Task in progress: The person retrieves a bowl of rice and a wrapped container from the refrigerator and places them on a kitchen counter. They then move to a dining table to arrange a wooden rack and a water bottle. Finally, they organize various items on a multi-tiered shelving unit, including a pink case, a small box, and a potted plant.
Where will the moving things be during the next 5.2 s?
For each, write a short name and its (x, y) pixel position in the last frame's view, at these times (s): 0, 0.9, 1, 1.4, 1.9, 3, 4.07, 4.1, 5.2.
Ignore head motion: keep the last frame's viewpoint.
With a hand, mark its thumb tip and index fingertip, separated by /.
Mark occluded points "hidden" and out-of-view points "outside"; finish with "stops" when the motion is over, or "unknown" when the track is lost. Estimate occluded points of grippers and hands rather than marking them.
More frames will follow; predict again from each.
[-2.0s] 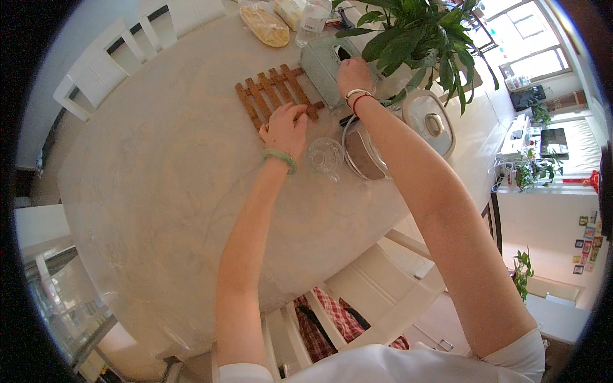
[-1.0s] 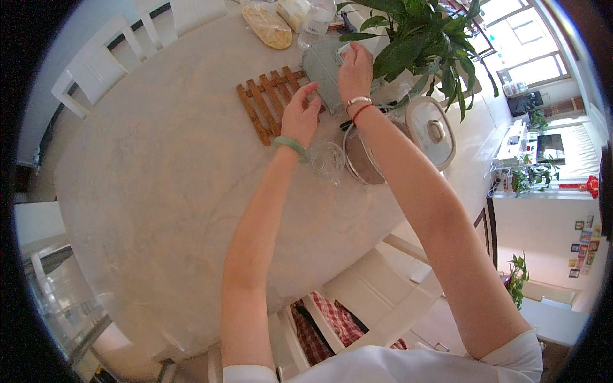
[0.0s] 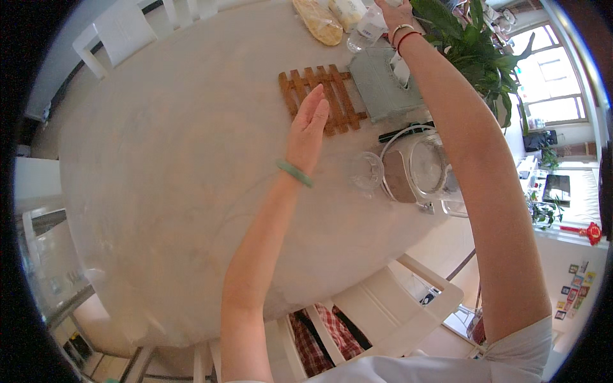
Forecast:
clear plastic water bottle: (369, 27) (206, 134) (188, 161) (148, 186) (153, 205) stops
left hand: (328, 100)/(325, 86) (236, 145)/(192, 117) (217, 164)/(178, 144) (181, 181)/(141, 173) (181, 204)/(158, 199) (335, 232)/(329, 211) (189, 343)/(187, 322) (184, 343)/(181, 323) (128, 347)/(130, 328)
right hand: (378, 2)/(393, 0) (180, 124)/(206, 97) (169, 164)/(183, 123) (241, 191)/(240, 169) (327, 200)/(311, 194) (384, 227)/(353, 219) (225, 329)/(212, 312) (220, 330)/(207, 313) (164, 335)/(158, 310)

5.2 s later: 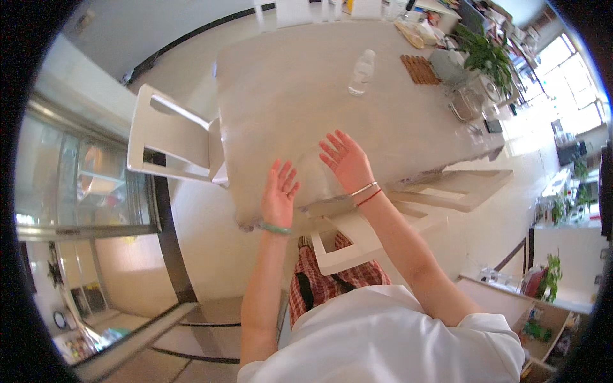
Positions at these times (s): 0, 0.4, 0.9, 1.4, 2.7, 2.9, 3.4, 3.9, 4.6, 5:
clear plastic water bottle: (361, 74) (361, 74) (356, 75) (284, 104) hidden hidden hidden hidden hidden hidden
left hand: (274, 171)/(282, 161) (312, 149)/(318, 144) (314, 128)/(318, 122) (267, 126)/(266, 119) (463, 250)/(473, 257) (476, 302)/(480, 302) (476, 350)/(475, 353) (462, 382)/outside outside outside
right hand: (347, 136)/(336, 131) (375, 81)/(379, 80) (349, 63)/(362, 59) (277, 95)/(289, 87) (472, 324)/(478, 295) (467, 355)/(475, 331) outside/(462, 374) outside outside outside

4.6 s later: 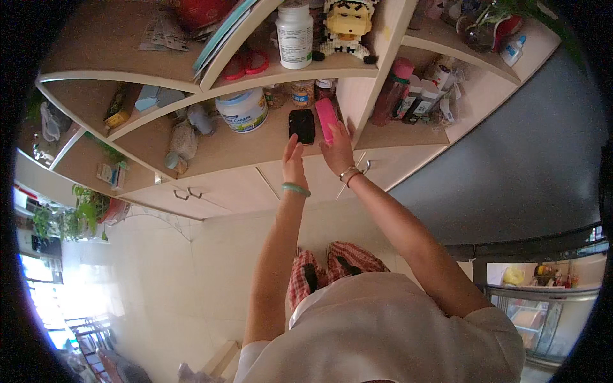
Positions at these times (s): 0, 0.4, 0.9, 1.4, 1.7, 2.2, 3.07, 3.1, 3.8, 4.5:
pink case: (327, 119) (325, 114) (339, 114) (340, 122) (332, 120) (324, 122) (312, 124) (312, 124) (312, 124) (336, 120)
black case: (301, 125) (300, 126) (312, 125) (326, 124) (320, 120) (312, 122) (298, 119) (298, 118) (298, 118) (322, 115)
green and white sachet: hidden hidden hidden hidden hidden hidden (331, 123) (330, 122) (332, 120) (343, 153)
left hand: (298, 144)/(293, 135) (298, 138)/(291, 128) (308, 134)/(302, 124) (322, 132)/(315, 120) (321, 126)/(312, 118) (315, 121)/(317, 122) (313, 124)/(311, 126) (313, 124)/(310, 126) (312, 126)/(308, 122) (338, 120)/(330, 116)
right hand: (321, 140)/(327, 122) (329, 137)/(331, 117) (332, 128)/(340, 118) (336, 139)/(349, 122) (330, 138)/(340, 121) (321, 138)/(330, 124) (336, 139)/(341, 133) (336, 139)/(340, 133) (338, 139)/(342, 129) (339, 161)/(348, 162)

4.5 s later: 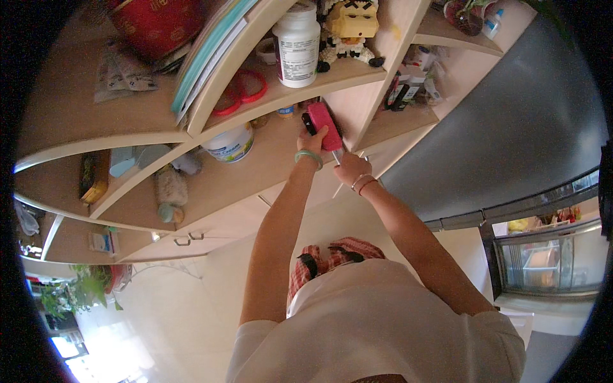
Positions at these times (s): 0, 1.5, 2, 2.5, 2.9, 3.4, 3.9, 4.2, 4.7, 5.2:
green and white sachet: (337, 156) (282, 168) (283, 138) (281, 121) (281, 124) (287, 152) (233, 179) (182, 177) hidden hidden
left hand: (324, 124)/(313, 121) (278, 158)/(282, 157) (287, 141)/(262, 132) (287, 130)/(271, 119) (286, 127)/(270, 121) (286, 150)/(291, 147) (235, 190)/(241, 183) (184, 200)/(189, 192) (189, 202)/(190, 192) (200, 178)/(193, 169)
right hand: (337, 166)/(345, 164) (269, 113)/(268, 107) (256, 101)/(266, 99) (265, 89)/(269, 92) (268, 100)/(272, 95) (275, 133)/(284, 135) (228, 162)/(233, 164) (176, 158)/(179, 158) (169, 131)/(170, 129) (174, 149)/(178, 136)

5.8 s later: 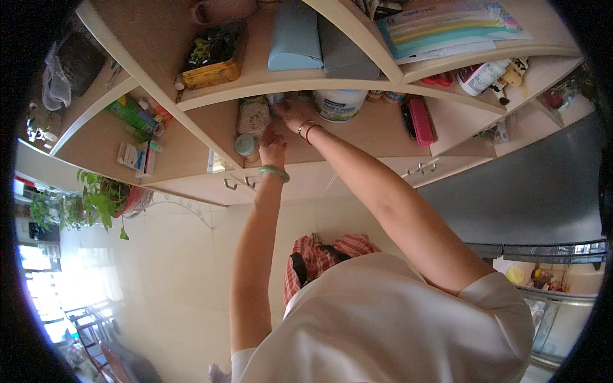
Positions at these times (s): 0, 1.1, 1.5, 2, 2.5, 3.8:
white pill bottle: (484, 77) (484, 77) (484, 77) (484, 77) (484, 77) (476, 59)
left hand: (280, 135)/(273, 122) (329, 96)/(319, 78) (326, 98)/(316, 80) (413, 134)/(414, 117) (462, 117)/(458, 80) (448, 98)/(446, 66)
right hand: (274, 104)/(288, 93) (372, 80)/(371, 79) (377, 83)/(374, 80) (451, 131)/(439, 122) (493, 111)/(501, 106) (461, 63)/(488, 53)

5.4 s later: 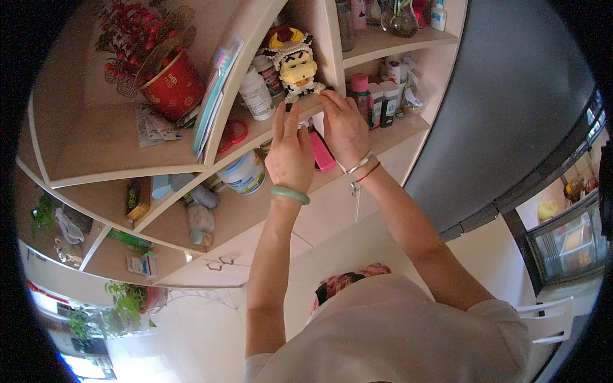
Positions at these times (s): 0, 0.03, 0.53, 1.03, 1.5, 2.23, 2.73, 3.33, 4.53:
pink bottle: (360, 98) (360, 98) (360, 98) (360, 98) (360, 98) (360, 102) (360, 107) (364, 106) (363, 119)
dark bottle with grey cap: hidden hidden hidden hidden (346, 107) (346, 107) (342, 123) (350, 128) (335, 119)
left hand: (304, 129)/(294, 107) (304, 128)/(293, 106) (300, 125)/(291, 103) (344, 142)/(338, 122) (359, 174)/(351, 162) (367, 115)/(365, 102) (336, 90)/(330, 89) (352, 97)/(346, 95) (363, 94)/(361, 79)
right hand: (330, 112)/(324, 96) (330, 112)/(324, 96) (333, 115)/(326, 99) (359, 117)/(345, 113) (371, 152)/(363, 149) (345, 85)/(345, 80) (341, 86)/(348, 80) (379, 85)/(377, 74) (380, 101)/(373, 81)

